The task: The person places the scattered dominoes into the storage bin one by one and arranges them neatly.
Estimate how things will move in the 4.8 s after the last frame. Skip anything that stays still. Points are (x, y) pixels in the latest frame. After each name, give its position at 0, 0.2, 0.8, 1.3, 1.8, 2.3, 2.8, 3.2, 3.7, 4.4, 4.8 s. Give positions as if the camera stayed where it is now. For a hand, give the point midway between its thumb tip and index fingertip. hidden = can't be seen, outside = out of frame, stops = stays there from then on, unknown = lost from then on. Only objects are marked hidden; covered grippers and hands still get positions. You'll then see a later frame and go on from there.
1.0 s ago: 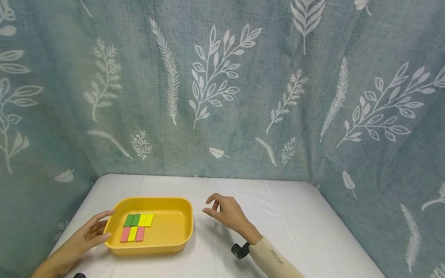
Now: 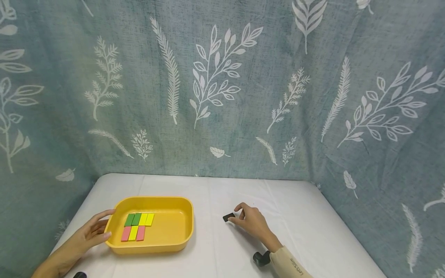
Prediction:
black domino: (229, 217) (229, 217) (229, 216) (230, 216) (230, 215) (226, 211) (220, 207) (213, 206) (207, 204) (196, 206) (187, 209)
right hand: (237, 212) (236, 214) (234, 214) (236, 215) (236, 213) (232, 209) (227, 206) (221, 205) (214, 203) (203, 205) (194, 208)

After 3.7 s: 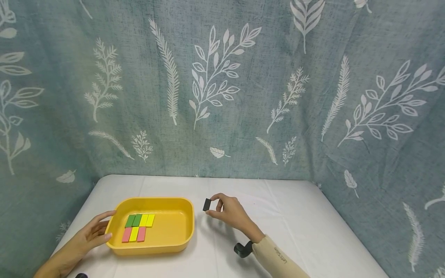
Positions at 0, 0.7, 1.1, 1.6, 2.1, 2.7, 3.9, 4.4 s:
black domino: (207, 205) (196, 206) (187, 210) (177, 213) (168, 216) (158, 223) (149, 233) (148, 235)
right hand: (214, 204) (203, 205) (195, 209) (186, 211) (178, 214) (168, 220) (158, 231) (158, 232)

